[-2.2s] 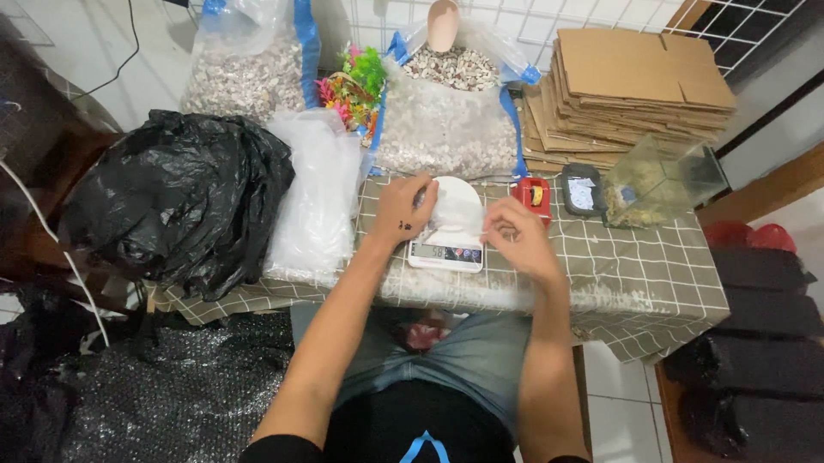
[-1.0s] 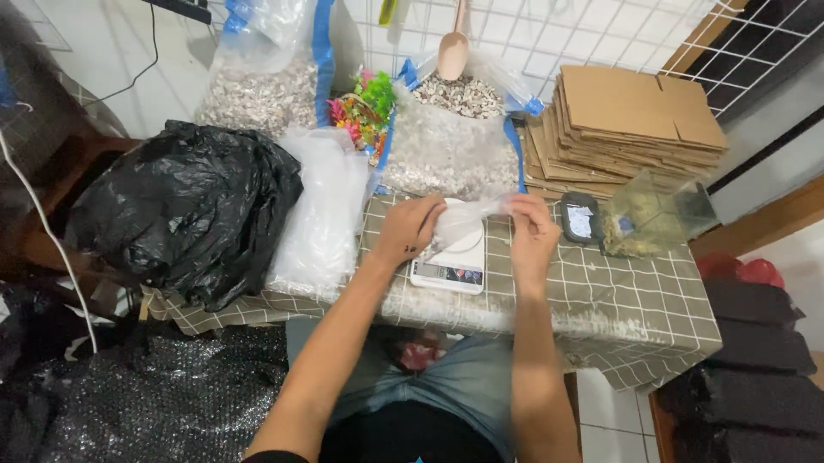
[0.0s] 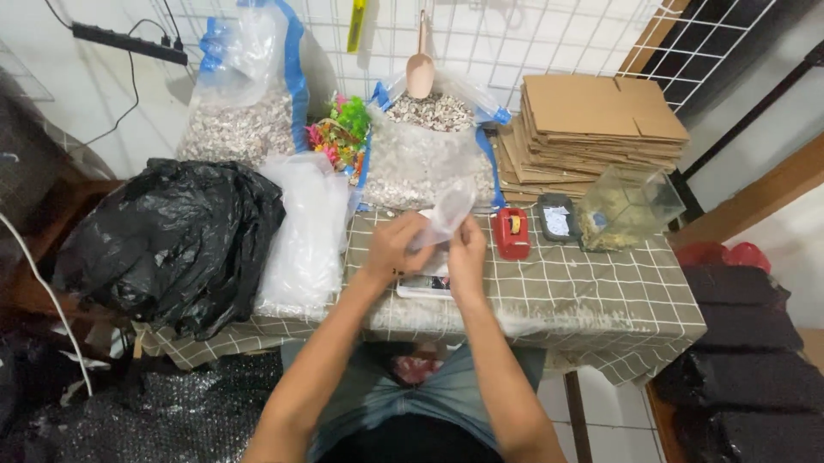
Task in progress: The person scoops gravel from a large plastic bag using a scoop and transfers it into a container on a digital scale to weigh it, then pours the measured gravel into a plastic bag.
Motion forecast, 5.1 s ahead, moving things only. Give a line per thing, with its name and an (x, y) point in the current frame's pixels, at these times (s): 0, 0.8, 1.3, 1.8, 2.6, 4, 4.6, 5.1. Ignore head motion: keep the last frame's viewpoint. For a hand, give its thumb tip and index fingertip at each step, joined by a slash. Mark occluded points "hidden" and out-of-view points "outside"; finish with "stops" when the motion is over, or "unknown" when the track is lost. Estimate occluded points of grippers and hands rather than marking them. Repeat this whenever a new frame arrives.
small clear plastic bag of gravel: (442, 221) (439, 257) (439, 259) (442, 263) (456, 246) (450, 267) (446, 265) (436, 259)
left hand: (438, 237)/(433, 230) (426, 244)/(408, 250) (414, 241)/(399, 242) (417, 237)/(410, 235) (436, 258)/(420, 225) (422, 247)/(408, 218) (400, 224)/(407, 227) (393, 194)/(390, 200)
right hand: (448, 219)/(445, 207) (461, 233)/(456, 234) (459, 236)/(458, 234) (450, 248)/(452, 246) (478, 230)/(474, 242) (469, 248)/(466, 252) (464, 245)/(463, 256) (460, 256)/(455, 264)

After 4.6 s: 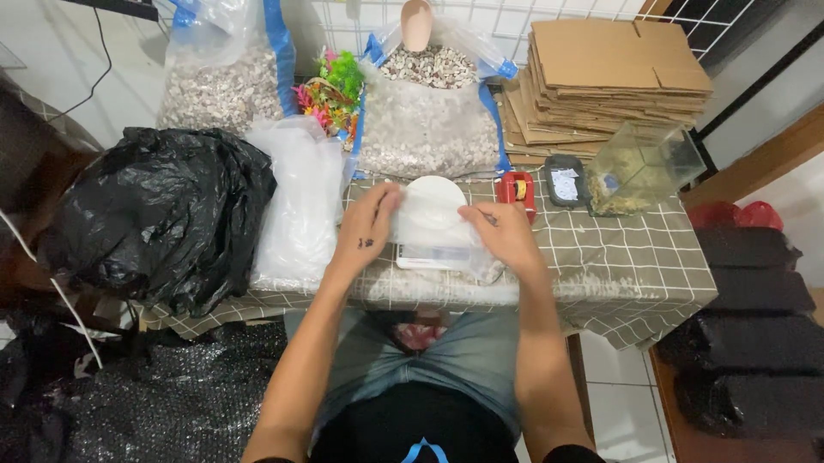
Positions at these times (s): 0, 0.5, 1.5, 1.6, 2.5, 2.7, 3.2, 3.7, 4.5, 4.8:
small clear plastic bag of gravel: (445, 234) (435, 228) (438, 181) (435, 181) (453, 185) (445, 187) (434, 177) (438, 179) (446, 204) (444, 200)
left hand: (396, 192)/(403, 195) (388, 159)/(384, 167) (415, 178)/(414, 186) (414, 179)/(412, 190) (429, 216)/(448, 199) (431, 222)/(453, 197) (437, 199)/(436, 200) (436, 197)/(401, 152) (427, 212)/(438, 195) (436, 204)/(431, 191)
right hand: (465, 212)/(464, 225) (461, 225)/(456, 233) (464, 180)/(454, 180) (451, 183)/(446, 166) (463, 181)/(461, 179) (458, 184)/(455, 179) (459, 188)/(454, 180) (462, 184)/(457, 175) (458, 190)/(466, 184) (463, 185)/(464, 173)

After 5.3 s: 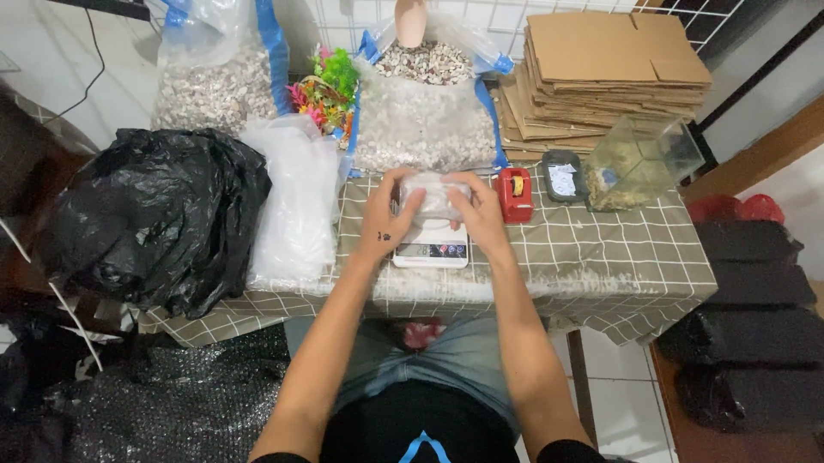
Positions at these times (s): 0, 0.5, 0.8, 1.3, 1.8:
left hand: (425, 190)/(416, 173) (410, 187)/(423, 189) (433, 206)/(434, 187) (424, 186)/(419, 178) (421, 193)/(422, 192)
right hand: (449, 190)/(444, 178) (456, 189)/(451, 177) (465, 179)/(462, 172) (446, 193)/(452, 176) (441, 195)/(437, 192)

